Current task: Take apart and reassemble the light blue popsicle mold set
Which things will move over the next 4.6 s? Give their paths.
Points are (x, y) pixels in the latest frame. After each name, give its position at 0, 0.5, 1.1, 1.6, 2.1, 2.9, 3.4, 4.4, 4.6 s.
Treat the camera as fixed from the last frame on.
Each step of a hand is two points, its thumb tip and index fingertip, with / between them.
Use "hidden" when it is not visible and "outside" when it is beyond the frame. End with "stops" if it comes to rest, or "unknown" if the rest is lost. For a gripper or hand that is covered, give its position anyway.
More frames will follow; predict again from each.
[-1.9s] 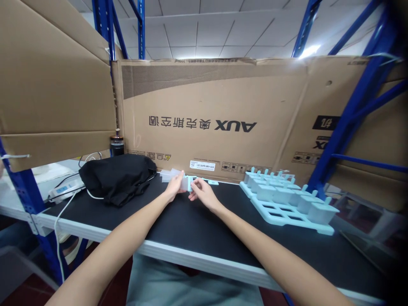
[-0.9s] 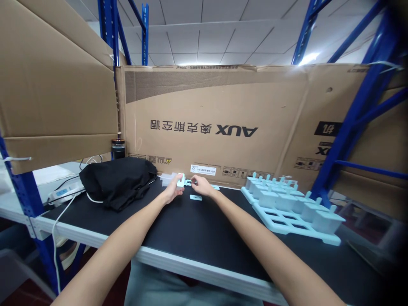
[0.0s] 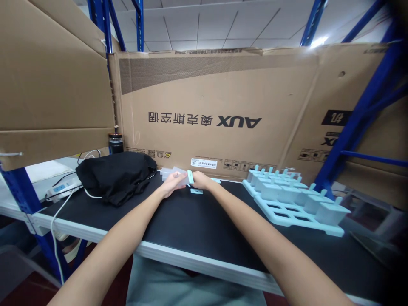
translucent popsicle cup: (181, 178) (183, 179) (186, 184) (193, 180) (268, 181) (306, 207) (294, 203) hidden hidden
translucent popsicle cup: hidden hidden hidden hidden hidden hidden hidden (185, 173) (193, 170)
light blue mold lid: (190, 177) (189, 172) (184, 175) (194, 169) (268, 170) hidden hidden hidden hidden
light blue popsicle stick: hidden hidden (187, 167) (195, 165) (271, 164) hidden hidden hidden hidden
left hand: (186, 173)/(184, 178) (186, 180)/(178, 176) (188, 185)/(185, 177) (195, 181)/(190, 173) (179, 180)/(175, 170) (174, 182)/(175, 176) (177, 183)/(171, 172) (181, 185)/(177, 177) (179, 181)/(178, 176)
right hand: (191, 183)/(189, 183) (192, 182)/(190, 180) (187, 172)/(187, 168) (191, 175)/(194, 171) (261, 175)/(264, 165) (299, 199)/(307, 199) (284, 195)/(296, 183) (190, 178)/(192, 176) (197, 174)/(198, 169)

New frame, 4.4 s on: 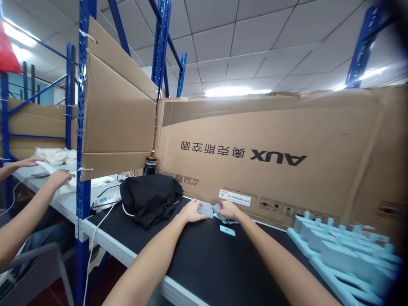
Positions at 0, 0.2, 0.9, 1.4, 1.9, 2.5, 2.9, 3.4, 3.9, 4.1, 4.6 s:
translucent popsicle cup: (205, 210) (209, 212) (222, 226) (222, 226) (222, 226) (228, 227) (241, 235) (252, 240) (266, 240) (273, 242) (288, 250)
translucent popsicle cup: (217, 207) (226, 206) (258, 216) (265, 227) (280, 236) stops
translucent popsicle cup: hidden hidden (210, 201) (210, 215) (208, 212) (207, 211) stops
light blue mold lid: (228, 230) (228, 230) (228, 230) (228, 230) (228, 230) (228, 230) (246, 245) (247, 236) (245, 224) (239, 223) (239, 225)
left hand: (209, 219)/(204, 208) (207, 214)/(206, 208) (205, 202)/(203, 198) (207, 218)/(206, 213) (208, 218)/(205, 214) (212, 227)/(210, 215) (214, 231)/(215, 221) (226, 239)/(226, 222) (234, 235)/(237, 213) (237, 237)/(238, 212) (239, 233)/(243, 222)
right hand: (219, 212)/(220, 210) (227, 210)/(228, 204) (257, 218)/(257, 210) (268, 231)/(269, 224) unknown

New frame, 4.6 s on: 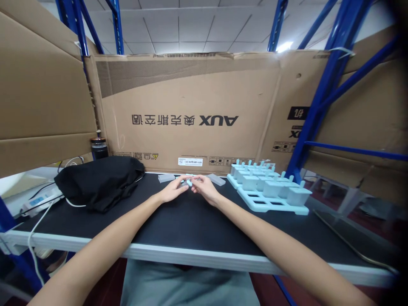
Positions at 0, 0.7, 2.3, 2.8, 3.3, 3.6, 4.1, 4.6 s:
translucent popsicle cup: (185, 184) (174, 183) (186, 187) (247, 188) (282, 189) (278, 191) (283, 191) (294, 197)
light blue mold lid: (189, 182) (180, 178) (197, 177) (237, 179) (285, 181) (281, 183) (284, 182) (294, 188)
light blue popsicle stick: hidden (196, 178) (199, 171) (239, 172) (288, 174) (285, 177) (288, 176) (298, 181)
left hand: (189, 188)/(193, 178) (184, 181)/(183, 179) (187, 192)/(187, 182) (160, 182)/(160, 177) stops
right hand: (190, 179)/(191, 180) (201, 181)/(198, 178) (195, 181)/(197, 172) unknown

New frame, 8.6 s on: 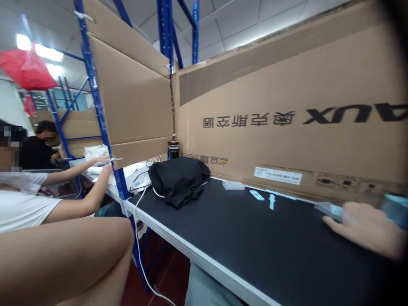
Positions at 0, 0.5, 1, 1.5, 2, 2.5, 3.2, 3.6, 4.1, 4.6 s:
translucent popsicle cup: hidden (326, 207) (324, 186) (282, 204) (283, 211) (281, 205) (271, 203) (272, 203) (271, 204) (292, 214)
light blue mold lid: hidden (337, 203) (376, 195) (329, 197) (287, 200) (283, 197) (273, 193) (271, 193) (269, 192) (299, 205)
light blue popsicle stick: (272, 201) (272, 201) (272, 201) hidden hidden hidden (299, 218) (306, 182) (276, 185) (304, 198)

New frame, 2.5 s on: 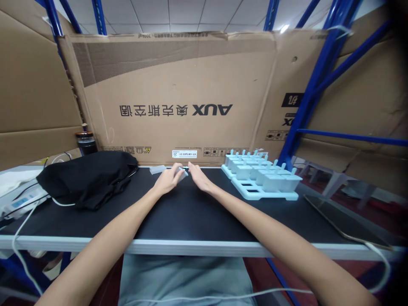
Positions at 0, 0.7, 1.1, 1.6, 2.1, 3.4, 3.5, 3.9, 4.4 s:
translucent popsicle cup: (180, 176) (176, 177) (177, 177) (177, 177) (188, 180) (250, 180) hidden hidden hidden
translucent popsicle cup: (157, 169) (157, 169) (157, 169) (157, 169) (157, 169) (160, 173) (159, 169) (165, 173) (174, 175)
light blue mold lid: (184, 170) (179, 169) (179, 169) (178, 169) (192, 173) hidden hidden hidden hidden
light blue mold lid: (174, 173) (174, 173) (174, 173) (174, 173) (174, 173) (174, 173) (174, 173) (180, 176) (183, 168)
light blue popsicle stick: hidden (196, 181) (191, 157) (179, 163) (194, 167) hidden hidden hidden hidden
left hand: (183, 173)/(184, 169) (178, 174)/(177, 168) (180, 177)/(178, 168) (181, 176)/(176, 177) (187, 187)/(186, 181) (162, 175)/(156, 169) (163, 173)/(155, 164) (171, 170)/(167, 161) (180, 181)/(178, 167)
right hand: (188, 167)/(183, 167) (194, 182)/(194, 181) (192, 153)/(192, 155) (179, 162)/(182, 166) (189, 174)/(192, 171) (237, 170)/(246, 155) (212, 170)/(215, 157) (179, 179)/(179, 178) (188, 173)/(186, 170)

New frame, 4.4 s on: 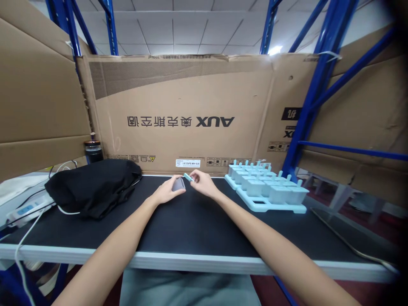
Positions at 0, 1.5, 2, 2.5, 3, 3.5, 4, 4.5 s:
translucent popsicle cup: (178, 184) (179, 191) (178, 190) (179, 182) (181, 186) (194, 181) (268, 195) (263, 195)
light blue mold lid: (188, 178) (185, 189) (183, 189) (181, 176) (183, 177) (195, 172) (267, 186) (262, 187)
light blue popsicle stick: hidden (194, 175) (192, 179) (191, 165) (188, 168) (198, 166) hidden hidden
left hand: (185, 190)/(183, 176) (188, 193)/(186, 186) (185, 192)/(183, 187) (182, 187)/(179, 170) (183, 188)/(183, 175) (196, 185)/(194, 172) (266, 214)/(253, 200) (263, 211)/(252, 200)
right hand: (193, 183)/(191, 179) (191, 177)/(190, 174) (192, 178)/(195, 180) (189, 164)/(193, 167) (188, 167)/(190, 168) (193, 179)/(195, 173) (262, 191)/(265, 179) (257, 192)/(262, 185)

